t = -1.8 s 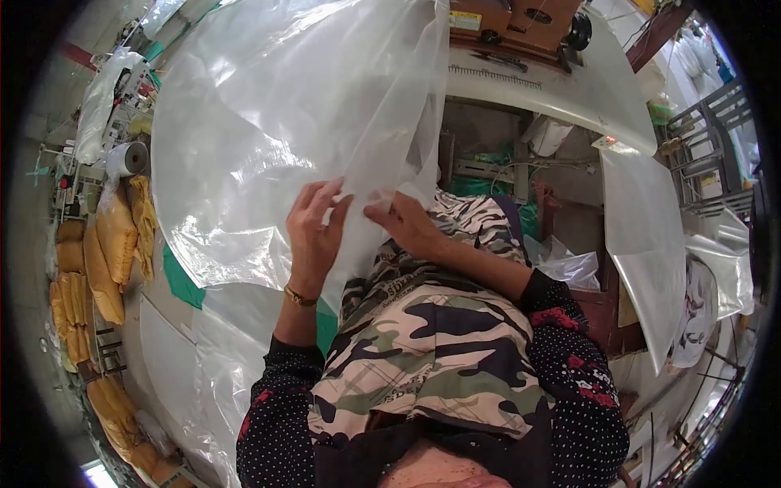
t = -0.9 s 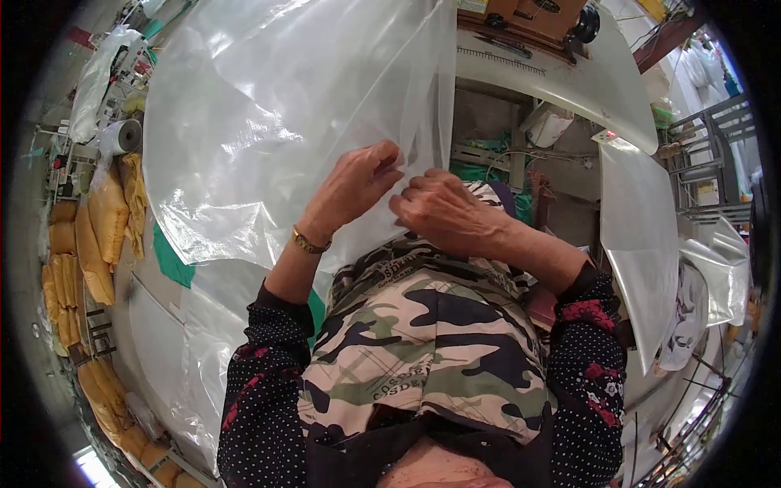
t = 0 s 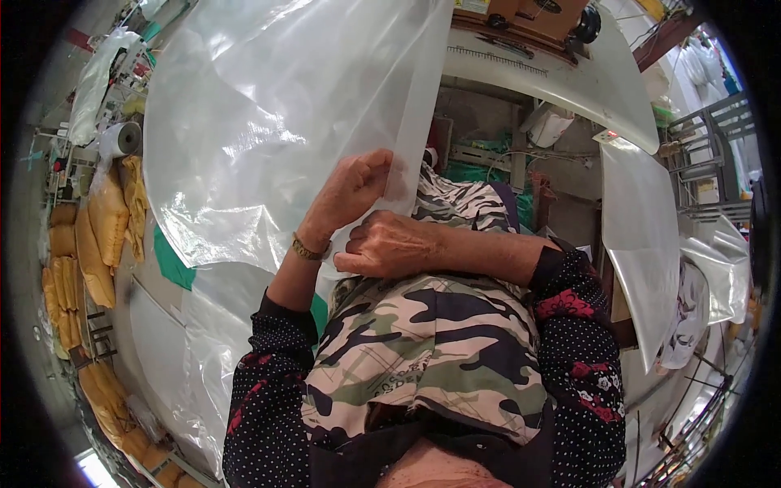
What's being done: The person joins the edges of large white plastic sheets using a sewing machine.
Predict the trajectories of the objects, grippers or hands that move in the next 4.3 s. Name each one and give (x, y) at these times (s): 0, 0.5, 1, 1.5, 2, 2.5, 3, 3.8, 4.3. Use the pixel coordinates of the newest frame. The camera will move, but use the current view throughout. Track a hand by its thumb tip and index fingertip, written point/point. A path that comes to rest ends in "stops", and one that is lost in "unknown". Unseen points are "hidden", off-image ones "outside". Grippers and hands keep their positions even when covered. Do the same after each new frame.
large translucent white plastic sheet: (293, 128) (300, 113) (294, 78) (287, 103) (291, 117) (293, 118) (287, 106) (281, 102) (292, 93)
left hand: (393, 177)/(397, 175) (389, 169)/(386, 172) (370, 153)/(383, 139) (376, 175)/(385, 160) (382, 173)/(386, 163) (385, 171)/(391, 147) (406, 132)/(401, 99) (396, 120)/(403, 87) (427, 122)/(432, 104)
right hand: (355, 264)/(355, 258) (363, 263)/(358, 257) (291, 121)/(286, 93) (396, 123)/(396, 116) (407, 109)/(402, 103) (421, 120)/(422, 110) (424, 121)/(420, 112) (433, 41)/(444, 22) (435, 4)/outside

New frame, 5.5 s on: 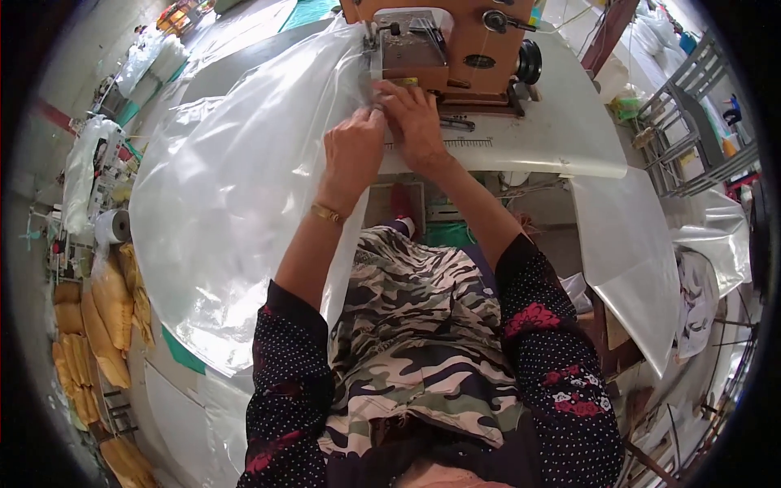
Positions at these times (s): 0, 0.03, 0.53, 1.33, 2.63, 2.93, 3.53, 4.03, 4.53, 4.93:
large translucent white plastic sheet: (250, 189) (248, 193) (261, 214) (263, 233) (267, 252) (266, 253) (255, 223) (241, 208) (251, 239) (253, 246)
left hand: (378, 129)/(378, 115) (381, 131)/(378, 114) (364, 264)/(360, 244) (341, 228)/(343, 218) (374, 257)/(378, 252) (374, 259)/(377, 256) (317, 268)/(321, 258) (340, 273)/(346, 264) (356, 258)/(355, 260) (355, 266)/(357, 266)
right hand: (389, 118)/(379, 103) (390, 117)/(380, 102) (364, 249)/(357, 229) (387, 270)/(388, 262) (380, 330)/(378, 325) (375, 330)/(373, 325) (345, 236)/(357, 203) (277, 258)/(265, 227) (375, 230)/(357, 227) (373, 246)/(360, 248)

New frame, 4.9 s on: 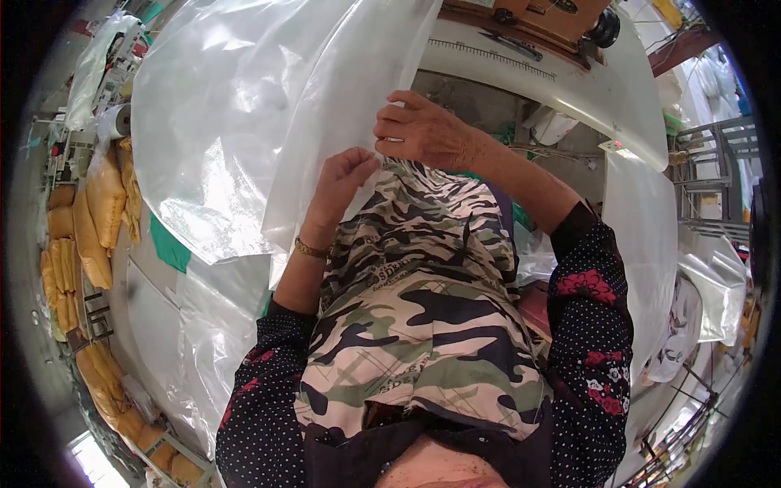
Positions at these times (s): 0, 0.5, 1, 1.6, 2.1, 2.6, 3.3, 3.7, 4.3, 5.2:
large translucent white plastic sheet: (269, 122) (273, 111) (267, 105) (272, 102) (287, 84) (285, 50) (286, 49) (279, 57) (270, 75) (274, 68)
left hand: (377, 163)/(379, 165) (367, 165)/(366, 134) (367, 154)/(365, 122) (377, 162)/(388, 139) (398, 156)/(406, 139) (416, 73)/(415, 72) (437, 20)/(435, 4) (431, 27)/(437, 13) (429, 30)/outside (423, 3)/outside
right hand: (403, 146)/(389, 144) (389, 149)/(379, 146) (375, 129)/(391, 109) (414, 76)/(425, 54) (427, 42)/(448, 32) outside/(435, 19) (463, 1)/outside (464, 5)/outside outside outside

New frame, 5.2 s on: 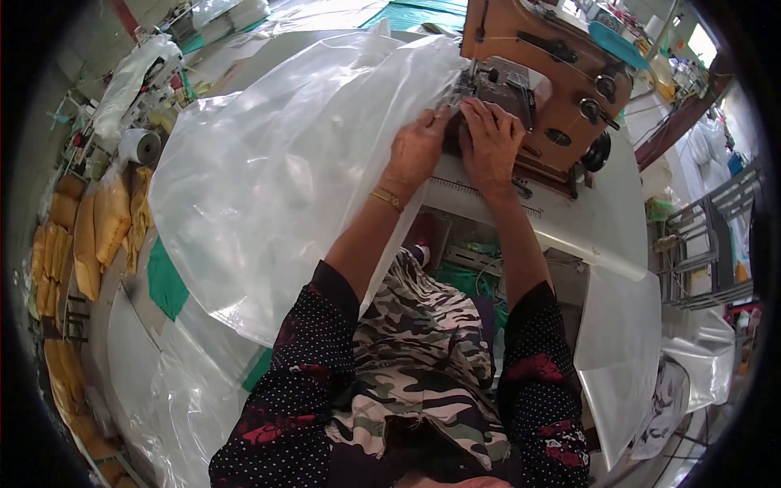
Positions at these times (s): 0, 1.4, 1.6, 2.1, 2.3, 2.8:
large translucent white plastic sheet: (293, 177) (271, 179) (265, 183) (265, 178) (262, 176) (259, 177)
small black thread snips: (521, 187) (503, 180) (497, 180) (448, 116) (449, 87) (443, 83)
left hand: (433, 131)/(445, 106) (396, 95)/(394, 97) (385, 98)/(383, 100) (377, 101)/(376, 102) stops
right hand: (464, 129)/(464, 103) (506, 187)/(521, 174) (514, 200)/(511, 182) (455, 134)/(468, 120) (448, 96)/(463, 89) (453, 94)/(459, 87)

